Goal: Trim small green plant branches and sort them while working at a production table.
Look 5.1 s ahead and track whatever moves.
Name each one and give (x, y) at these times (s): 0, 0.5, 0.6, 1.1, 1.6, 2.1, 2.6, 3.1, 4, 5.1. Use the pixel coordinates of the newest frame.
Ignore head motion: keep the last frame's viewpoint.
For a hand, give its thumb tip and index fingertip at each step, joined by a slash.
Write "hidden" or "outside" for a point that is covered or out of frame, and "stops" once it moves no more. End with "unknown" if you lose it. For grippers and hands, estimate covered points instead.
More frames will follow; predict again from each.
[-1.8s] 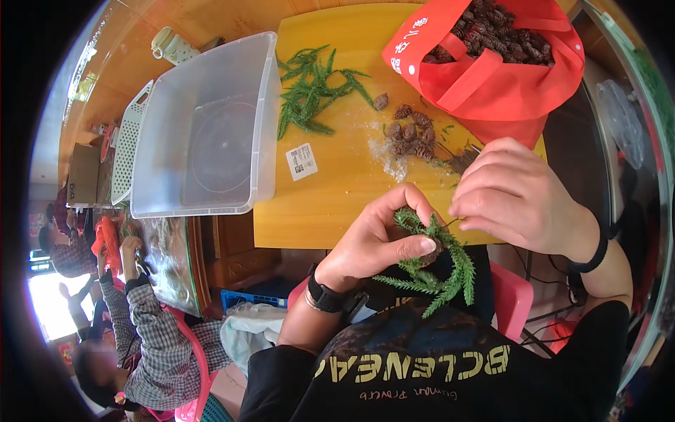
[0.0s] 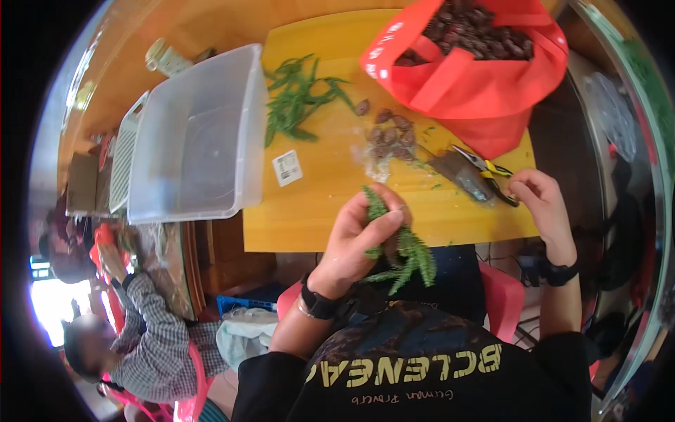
green sprig bundle with pine cone: (399, 248) (410, 250) (411, 250) (406, 251) (387, 254) (382, 257) (381, 257) (380, 257) (380, 251) (363, 278)
yellow and black pliers: (487, 169) (487, 169) (487, 169) (485, 168) (498, 172) (449, 218) (439, 226) (439, 226) (456, 199) (460, 233)
left hand: (396, 213)/(397, 207) (408, 219)/(403, 217) (409, 218)/(404, 216) (406, 222)/(405, 218) (400, 222)/(402, 221) (399, 224)/(402, 224) (398, 226)/(403, 224) (400, 227)/(403, 224) (399, 221)/(399, 218) (392, 257)/(387, 259)
right hand: (513, 185)/(511, 188) (516, 197)/(498, 193) (514, 199)/(497, 196) (504, 196)/(500, 164) (516, 198)/(509, 170) (466, 255)/(453, 247) (452, 256)/(447, 238) (453, 255)/(449, 244) (467, 229)/(466, 213) (475, 236)/(489, 230)

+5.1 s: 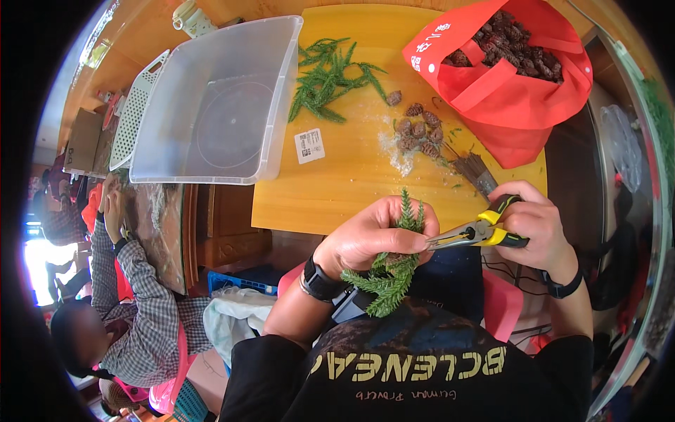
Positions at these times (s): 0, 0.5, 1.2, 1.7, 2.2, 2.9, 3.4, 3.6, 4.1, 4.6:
green sprig bundle with pine cone: (392, 264) (393, 266) (399, 252) (415, 232) (415, 220) (415, 216) (423, 213) (420, 215) (421, 220) (421, 211)
yellow and black pliers: (483, 231) (485, 232) (485, 223) (479, 216) (482, 214) (492, 208) (495, 207) (495, 205) (492, 211) (491, 210)
left hand: (427, 245)/(416, 247) (431, 250)/(418, 253) (427, 227)/(422, 225) (418, 207)/(418, 203) (418, 210)/(412, 190) (415, 216)/(407, 197) (425, 223)/(418, 196) (425, 218)/(418, 197) (419, 212)/(420, 199) (422, 209)/(420, 194)
right hand: (495, 237)/(511, 232) (497, 236)/(509, 232) (498, 235)/(510, 232) (486, 237)/(493, 231) (489, 230)/(506, 235) (506, 230)/(524, 225) (507, 227)/(527, 226) (506, 229)/(525, 227) (503, 232)/(517, 228) (501, 236)/(518, 229)

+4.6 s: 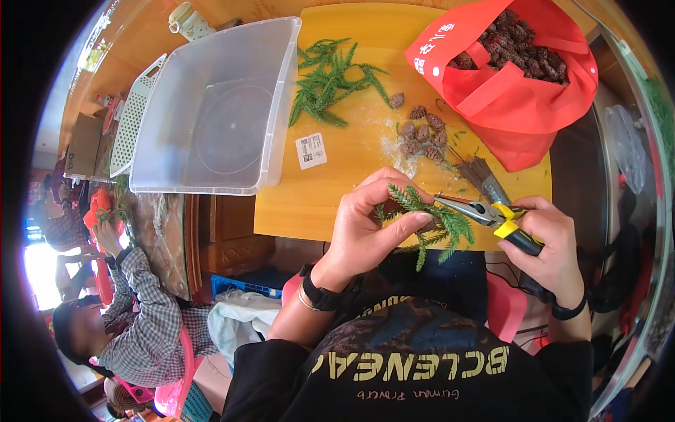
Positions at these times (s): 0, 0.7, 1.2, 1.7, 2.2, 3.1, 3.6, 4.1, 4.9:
green sprig bundle with pine cone: (425, 222) (426, 217) (433, 228) (434, 238) (435, 237) (423, 226) (419, 224) (421, 231) (424, 233)
yellow and black pliers: (496, 218) (500, 236) (505, 255) (508, 267) (504, 274) (487, 215) (485, 218) (489, 223) (490, 225)
left hand: (427, 220)/(425, 204) (425, 223)/(421, 210) (428, 238)/(428, 225) (435, 245)/(436, 235) (438, 246)/(437, 237) (418, 220)/(413, 208) (418, 222)/(410, 210) (420, 224)/(413, 216) (425, 226)/(417, 218)
right hand: (506, 244)/(523, 238) (511, 265)/(537, 251) (523, 281)/(525, 274) (538, 279)/(527, 294) (542, 291)/(541, 304) (505, 249)/(519, 230) (498, 252)/(518, 237) stops

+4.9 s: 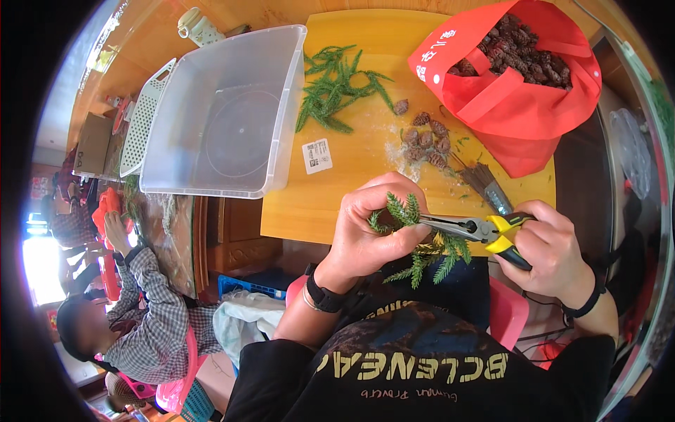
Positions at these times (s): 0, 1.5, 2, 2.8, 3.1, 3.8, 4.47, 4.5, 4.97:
green sprig bundle with pine cone: (422, 238) (413, 224) (413, 222) (436, 223) (439, 219) (432, 212) (315, 159) (315, 157) (284, 149)
yellow and black pliers: (489, 231) (497, 223) (493, 227) (512, 186) (465, 168) (460, 165) (532, 168) (535, 169) (554, 179)
left hand: (423, 231)/(415, 223) (413, 230)/(414, 227) (409, 227)/(413, 224) (427, 220)/(414, 197) (431, 220)/(424, 197) (434, 239)/(427, 176) (285, 146)/(292, 115) (282, 146)/(288, 115) (271, 142)/(259, 121)
right hand: (502, 254)/(521, 245) (510, 243)/(519, 230) (510, 243)/(523, 236) (493, 256)/(498, 213) (448, 233)/(462, 192) (445, 226)/(460, 196) (520, 206)/(509, 197) (523, 206)/(512, 197) (540, 211)/(533, 204)

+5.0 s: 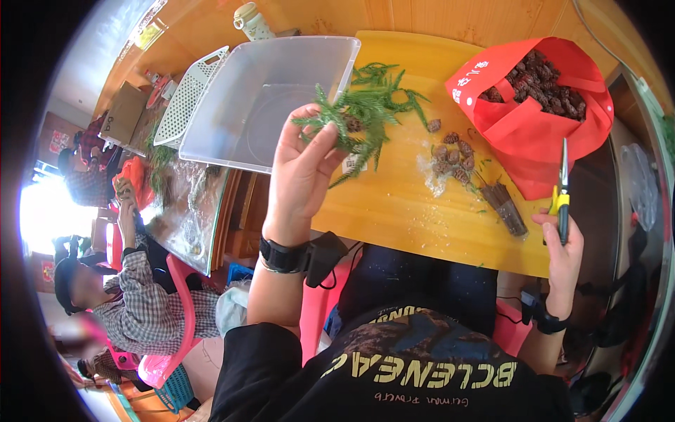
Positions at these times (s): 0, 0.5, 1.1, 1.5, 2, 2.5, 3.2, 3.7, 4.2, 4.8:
green sprig bundle with pine cone: (351, 127) (416, 177) (414, 166) (268, 94) (287, 103) stops
yellow and black pliers: (562, 195) (451, 156) (491, 177) (535, 193) (546, 221) (538, 223) stops
clear plastic bin: (272, 105) (272, 105) (272, 105) (272, 105) (272, 105) (272, 105) (270, 100) (254, 104) (263, 103) (265, 102)
left hand: (327, 128)/(319, 109) (418, 169)/(407, 150) (391, 155)/(390, 138) (238, 97)/(237, 82) (416, 159)/(417, 134) (331, 144)/(293, 104) (305, 146)/(291, 140) (297, 145)/(285, 139) (303, 146)/(304, 139) (312, 140)/(307, 114)
right hand: (548, 224)/(542, 218) (447, 192)/(455, 174) (469, 225)/(460, 209) (534, 227)/(542, 221) (546, 243)/(554, 240) (539, 255)/(552, 247) (536, 253)/(547, 245) (537, 251)/(548, 243) stops

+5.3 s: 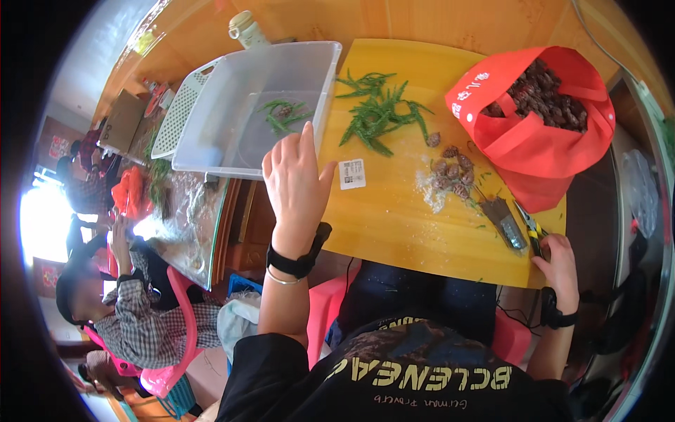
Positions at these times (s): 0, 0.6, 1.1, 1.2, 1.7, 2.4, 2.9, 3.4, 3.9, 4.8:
curled green sprig: (371, 127) (369, 124) (370, 126) (368, 127) (393, 158) (444, 203) (440, 204) (451, 221) (454, 225) (460, 230)
small brown pine cone: hidden (443, 182) (443, 226) (447, 228) (464, 222) hidden hidden hidden hidden hidden
left hand: (328, 162)/(310, 126) (392, 166)/(384, 143) (384, 151)/(376, 126) (364, 138)/(349, 111) (385, 164)/(378, 145) (425, 218)/(434, 183) (414, 205)/(427, 176) (432, 229)/(440, 202) (434, 243)/(441, 226) (435, 243)/(438, 232)
right hand: (539, 260)/(548, 248) (457, 217)/(446, 187) (450, 228)/(442, 221) (454, 234)/(446, 225) (466, 231)/(463, 213) (467, 204)/(477, 175) (467, 230)/(475, 225) (458, 219)/(460, 195) (465, 212)/(478, 208) (466, 219)/(490, 227)

